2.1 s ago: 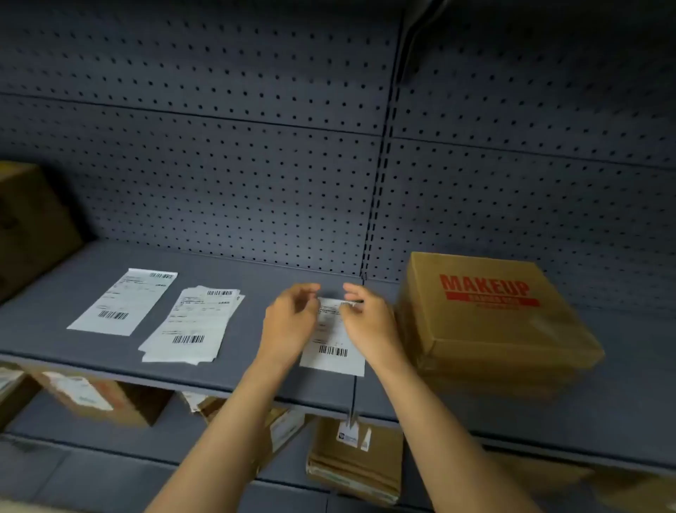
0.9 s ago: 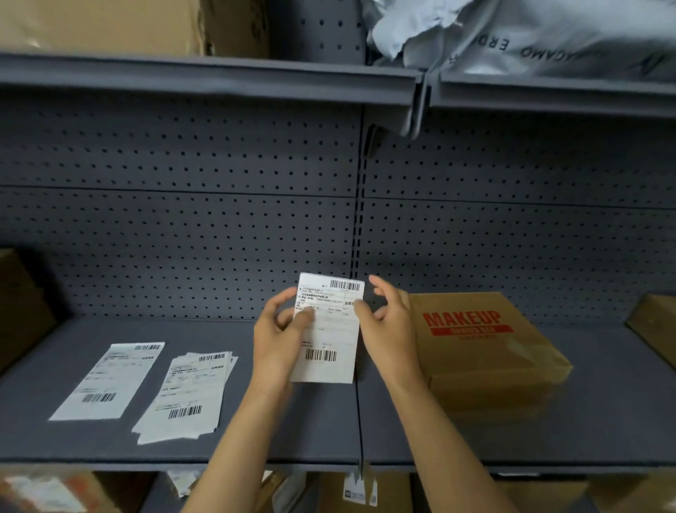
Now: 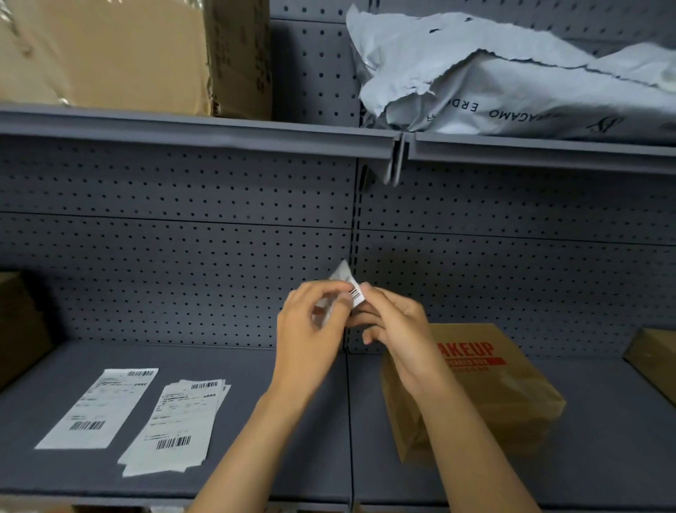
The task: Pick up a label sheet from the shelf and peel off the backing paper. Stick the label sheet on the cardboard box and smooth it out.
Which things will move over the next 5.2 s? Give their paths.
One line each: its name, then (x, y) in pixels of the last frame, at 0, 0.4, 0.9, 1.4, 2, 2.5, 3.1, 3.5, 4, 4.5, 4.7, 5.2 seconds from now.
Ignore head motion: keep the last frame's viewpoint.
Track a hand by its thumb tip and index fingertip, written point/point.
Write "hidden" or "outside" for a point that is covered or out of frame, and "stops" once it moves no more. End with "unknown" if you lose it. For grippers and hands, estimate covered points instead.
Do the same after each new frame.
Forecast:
white printed shipping label: (343, 286) (347, 310) (343, 335) (332, 345) (321, 286) (283, 268) (191, 300) (211, 328) (254, 301) (262, 310) (279, 302) (367, 303)
blank white backing paper: hidden hidden hidden hidden (364, 292) (384, 288) (364, 349) (317, 396) (311, 399) stops
left hand: (347, 294)/(356, 288) (342, 294)/(354, 289) (343, 297)/(358, 294) (332, 295)/(347, 295) (283, 277)/(297, 283) (225, 273)/(237, 266) (175, 294)/(187, 294) (181, 323)/(195, 321) (224, 304)/(239, 304) (204, 295)/(242, 289) (245, 294)/(243, 287) (330, 287)/(337, 301)
right hand: (363, 289)/(348, 292) (354, 293)/(343, 293) (355, 295)/(344, 301) (348, 297)/(340, 305) (396, 290)/(382, 296) (445, 288)/(430, 287) (382, 299)/(375, 312) (338, 362)/(342, 377) (251, 338)/(267, 322) (294, 305)/(294, 314) (312, 296)/(313, 306) (405, 286)/(405, 301)

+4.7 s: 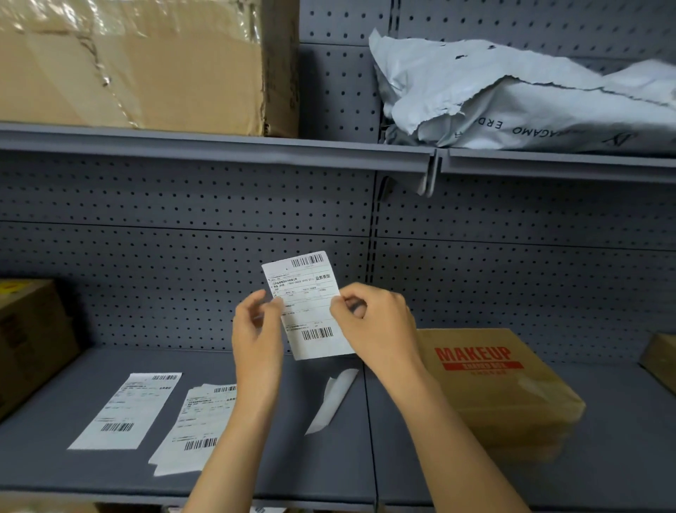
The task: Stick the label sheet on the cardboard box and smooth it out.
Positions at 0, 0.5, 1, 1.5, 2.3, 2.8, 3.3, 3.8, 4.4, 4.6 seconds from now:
white printed shipping label: (307, 306) (389, 308) (470, 327) (474, 340) (462, 358) (464, 360) (456, 360) (461, 360) stops
left hand: (274, 299)/(271, 292) (355, 292)/(362, 305) (449, 307)/(445, 322) (458, 321)/(446, 338) (453, 340)/(440, 352) (439, 343)/(438, 335) (468, 346)/(455, 324) (466, 344)/(449, 324) (471, 357)/(458, 343) (467, 358)/(453, 345)
right hand: (338, 300)/(338, 310) (427, 290)/(426, 305) (518, 309)/(519, 327) (522, 322)/(528, 340) (504, 344)/(511, 359) (520, 338)/(514, 333) (476, 347)/(462, 326) (488, 343)/(482, 322) (505, 358)/(490, 340) (510, 355)/(495, 340)

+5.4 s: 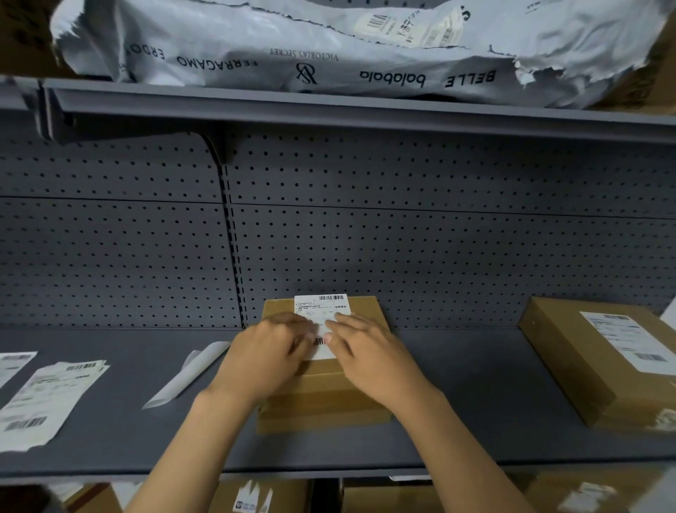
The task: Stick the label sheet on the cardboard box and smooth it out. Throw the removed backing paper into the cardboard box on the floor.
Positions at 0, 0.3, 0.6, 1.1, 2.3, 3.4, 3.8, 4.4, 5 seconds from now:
blank white backing paper: (187, 374) (187, 374) (187, 374) (187, 374) (160, 385) (51, 405) outside hidden hidden
left hand: (312, 331)/(316, 327) (310, 348)/(312, 338) (302, 351)/(311, 347) (285, 373)/(297, 357) (150, 382)/(167, 372) (28, 412)/(44, 403) outside unknown
right hand: (330, 333)/(328, 320) (348, 343)/(342, 332) (336, 350)/(333, 330) (368, 364)/(354, 345) (177, 357)/(181, 357) (80, 385)/(81, 363) outside unknown

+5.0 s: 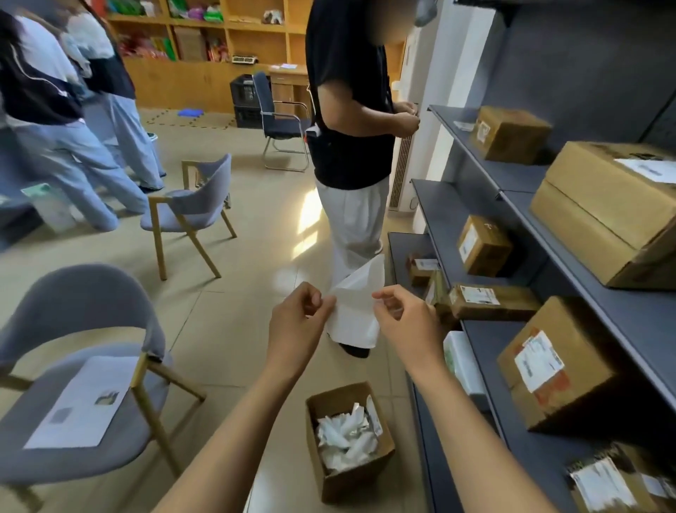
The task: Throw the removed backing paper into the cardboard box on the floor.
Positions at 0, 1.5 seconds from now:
blank white backing paper: (357, 304) (351, 413)
left hand: (330, 299)/(314, 314) (340, 398)/(345, 396)
right hand: (379, 302)/(373, 295) (364, 413)/(357, 408)

